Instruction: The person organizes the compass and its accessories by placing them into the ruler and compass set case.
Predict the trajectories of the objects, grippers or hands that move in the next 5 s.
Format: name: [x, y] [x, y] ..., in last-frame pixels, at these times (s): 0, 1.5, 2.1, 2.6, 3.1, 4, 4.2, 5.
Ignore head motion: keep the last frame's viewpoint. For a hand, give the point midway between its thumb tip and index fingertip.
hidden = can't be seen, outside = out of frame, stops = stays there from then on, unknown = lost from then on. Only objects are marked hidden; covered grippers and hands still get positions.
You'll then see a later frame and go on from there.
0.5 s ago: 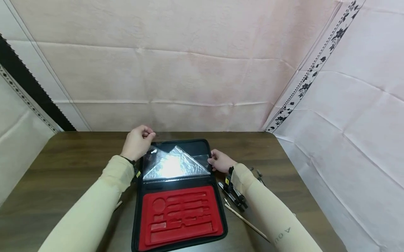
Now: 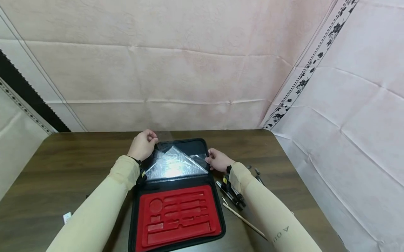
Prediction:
thin metal erasing shield: [163, 138] [171, 139] [171, 136] [170, 138] [175, 138] stops
left hand: [155, 138] [164, 137] [163, 134] [163, 134] [168, 137] [168, 141] [169, 141] [165, 133]

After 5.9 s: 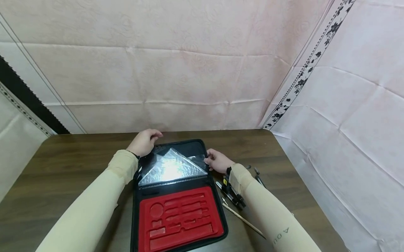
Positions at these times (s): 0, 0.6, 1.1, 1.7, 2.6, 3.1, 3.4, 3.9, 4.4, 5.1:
thin metal erasing shield: [162, 141] [161, 147] [163, 149] [163, 153] hidden hidden hidden hidden hidden hidden
left hand: [157, 137] [151, 143] [155, 146] [157, 150] [149, 149] [116, 173] [113, 181] [114, 172] [117, 175] [119, 172]

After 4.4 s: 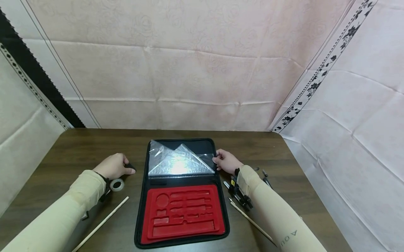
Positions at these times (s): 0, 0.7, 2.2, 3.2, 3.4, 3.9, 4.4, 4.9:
small dark rectangular sheet: [130, 167] [131, 165] [195, 145] [193, 149] [193, 150] hidden hidden hidden
left hand: [129, 169] [131, 167] [196, 140] [194, 143] [193, 144] [196, 154] [189, 156] [147, 166]

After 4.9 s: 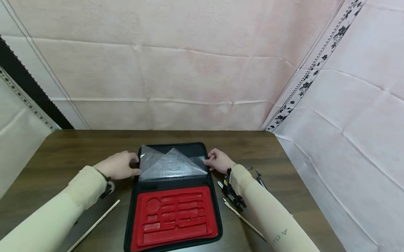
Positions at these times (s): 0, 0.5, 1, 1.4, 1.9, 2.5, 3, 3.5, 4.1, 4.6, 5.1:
white tape roll: [110, 187] [110, 185] [133, 195] [154, 204] [155, 201] [157, 193] stops
left hand: [139, 167] [111, 182] [129, 186] [156, 205] [156, 206] [156, 194] [156, 193] [158, 196] [159, 193] stops

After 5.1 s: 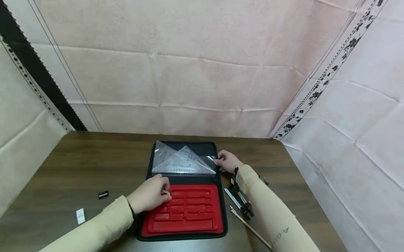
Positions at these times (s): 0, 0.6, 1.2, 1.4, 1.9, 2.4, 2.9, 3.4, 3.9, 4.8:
black pencil sharpener: [103, 195] [103, 195] [103, 193] [103, 192] [102, 191] [120, 178] [150, 189] [164, 204] [164, 204] [163, 208]
left hand: [167, 194] [159, 193] [131, 181] [118, 185] [106, 192] [123, 178] [150, 191] [164, 205] [164, 206] [161, 210]

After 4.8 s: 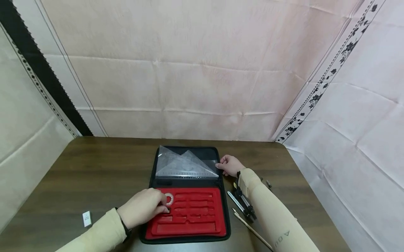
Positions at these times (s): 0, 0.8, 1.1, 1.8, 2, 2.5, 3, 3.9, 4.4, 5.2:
white eraser: [87, 218] [87, 218] [87, 218] [87, 218] [87, 218] [88, 215] [118, 216] [169, 218] stops
left hand: [165, 212] [165, 210] [165, 210] [114, 203] [103, 209] [92, 215] unknown

